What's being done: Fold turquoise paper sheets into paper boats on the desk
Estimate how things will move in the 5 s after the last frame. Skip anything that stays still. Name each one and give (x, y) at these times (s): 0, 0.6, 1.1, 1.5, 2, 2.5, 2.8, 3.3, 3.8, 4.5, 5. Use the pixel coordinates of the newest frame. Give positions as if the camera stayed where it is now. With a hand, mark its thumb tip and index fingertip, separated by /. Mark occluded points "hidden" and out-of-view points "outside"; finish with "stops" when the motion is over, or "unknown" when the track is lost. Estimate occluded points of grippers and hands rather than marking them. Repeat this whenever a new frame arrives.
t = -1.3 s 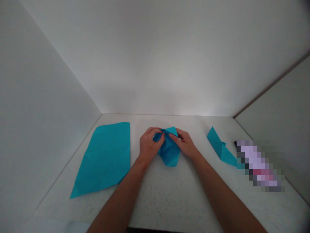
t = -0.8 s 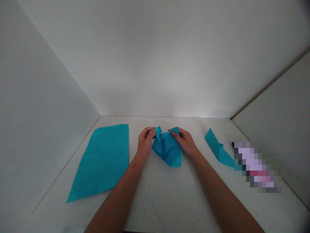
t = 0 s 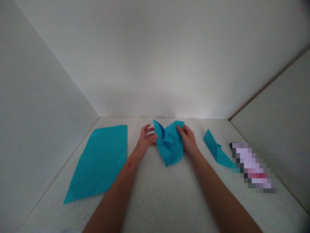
turquoise paper sheet: (170, 142) (167, 135) (164, 136) (166, 138) (168, 137) (165, 131) (158, 133) (165, 168) (164, 164) (155, 192) (85, 169)
left hand: (157, 135)/(150, 125) (155, 129)/(157, 131) (151, 127)/(153, 129) (152, 128)/(154, 130) (156, 132)/(158, 131) (142, 124)/(142, 128) (132, 127)/(129, 137) (147, 182)/(139, 167) (172, 204)/(155, 170) (137, 187)/(138, 192) (63, 195)/(90, 157)
right hand: (176, 126)/(175, 127) (180, 124)/(177, 125) (175, 128)/(171, 128) (181, 126)/(175, 127) (180, 127)/(173, 126) (188, 122)/(184, 124) (182, 124)/(179, 126) (171, 135)/(172, 131) (160, 153)/(161, 139) (218, 179)/(216, 162) (213, 164)/(217, 150)

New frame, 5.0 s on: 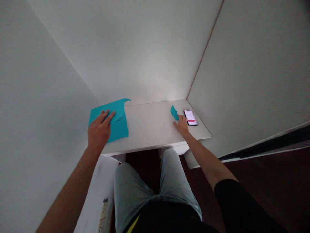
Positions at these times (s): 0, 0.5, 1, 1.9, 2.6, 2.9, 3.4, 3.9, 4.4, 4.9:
turquoise paper sheet: (111, 120) (114, 129) stops
turquoise paper sheet: (174, 113) (176, 114) (160, 114) (149, 116) (150, 117) (150, 117) (150, 116) (148, 113) (148, 110) (148, 109)
left hand: (110, 122)/(114, 113) (126, 143)/(124, 135) (132, 122)/(127, 119) (145, 112)/(145, 111) (146, 111)/(148, 111) (147, 111)/(149, 111) (149, 112)/(150, 111) (152, 115)/(149, 109) (147, 109)/(149, 111) (145, 108)/(147, 108)
right hand: (175, 122)/(178, 115) (177, 123)/(176, 120) (164, 122)/(162, 122) (154, 125)/(153, 124) (148, 114)/(149, 113) (148, 114)/(151, 114) (149, 111)/(151, 114) (154, 106)/(157, 109) (152, 108)/(152, 111) (153, 107)/(155, 110)

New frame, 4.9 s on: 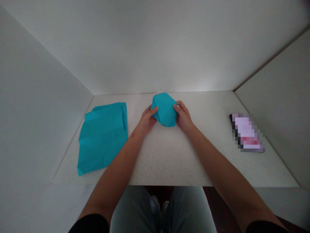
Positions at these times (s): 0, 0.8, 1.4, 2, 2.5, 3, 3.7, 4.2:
turquoise paper sheet: (165, 109) (161, 110) (166, 112) (168, 113) (171, 106) (167, 104) (168, 105) (165, 106)
left hand: (158, 106)/(161, 103) (159, 113)/(165, 107) (155, 106)/(162, 107) (165, 114)/(165, 115) (153, 101)/(152, 106) (146, 101)/(146, 104) (137, 97)/(138, 102) (142, 101)/(136, 99)
right hand: (174, 105)/(175, 108) (168, 111)/(170, 112) (174, 105)/(175, 108) (179, 104)/(169, 108) (186, 100)/(177, 99) (182, 100)/(182, 105) unknown

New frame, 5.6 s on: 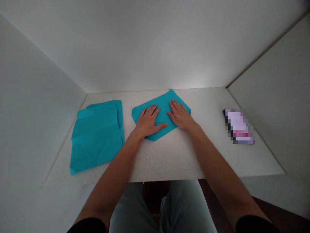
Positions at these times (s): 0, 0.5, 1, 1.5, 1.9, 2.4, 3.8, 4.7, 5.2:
turquoise paper sheet: (162, 115) (162, 114) (160, 114) (160, 113) (161, 113) (163, 113) (165, 152) (167, 146) (168, 146)
left hand: (166, 123)/(160, 108) (169, 127)/(160, 108) (162, 128)/(148, 112) (158, 120)/(141, 108) (160, 121)/(142, 107) (162, 121)/(142, 107) (144, 178)/(150, 154) (147, 156)/(144, 146) (155, 158)/(156, 146)
right hand: (167, 112)/(169, 102) (161, 112)/(160, 103) (159, 114)/(162, 102) (159, 111)/(163, 101) (164, 103)/(171, 96) (180, 107)/(182, 97) (190, 165)/(181, 150) (188, 151)/(188, 152) (175, 172)/(170, 155)

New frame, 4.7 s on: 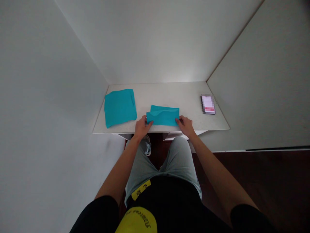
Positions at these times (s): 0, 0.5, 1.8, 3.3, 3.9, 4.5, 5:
left hand: (151, 122)/(149, 117) (156, 122)/(157, 116) (156, 116)/(152, 109) (163, 122)/(160, 113) (163, 122)/(160, 111) (170, 130)/(161, 116) (159, 126)/(160, 122)
right hand: (176, 118)/(177, 122) (167, 129)/(165, 122) (171, 117)/(172, 109) (172, 121)/(174, 120) (166, 129)/(167, 120) (169, 124)/(169, 116) (170, 124)/(170, 115)

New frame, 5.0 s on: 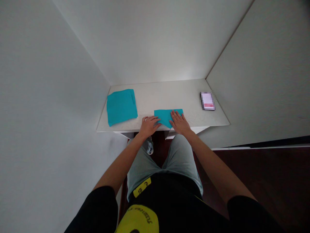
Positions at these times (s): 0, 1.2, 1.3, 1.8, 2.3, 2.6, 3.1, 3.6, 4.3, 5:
turquoise paper sheet: (168, 117) (167, 115) (167, 115) (166, 118) (165, 123) (164, 124) (165, 124) (165, 122) (164, 118) (165, 125)
left hand: (159, 123)/(160, 119) (169, 124)/(163, 111) (169, 124)/(162, 111) (161, 121)/(165, 116) (164, 125)/(165, 119) (163, 135)/(162, 126) (159, 129)/(162, 125) (159, 125)/(165, 124) (166, 133)/(165, 121) (152, 130)/(157, 127)
right hand: (170, 121)/(170, 113) (171, 121)/(170, 113) (171, 121)/(170, 113) (165, 132)/(164, 125) (170, 130)/(168, 119) (171, 128)/(170, 122) (171, 125)/(170, 122) (171, 121)/(168, 116) (167, 128)/(167, 120) (179, 128)/(175, 124)

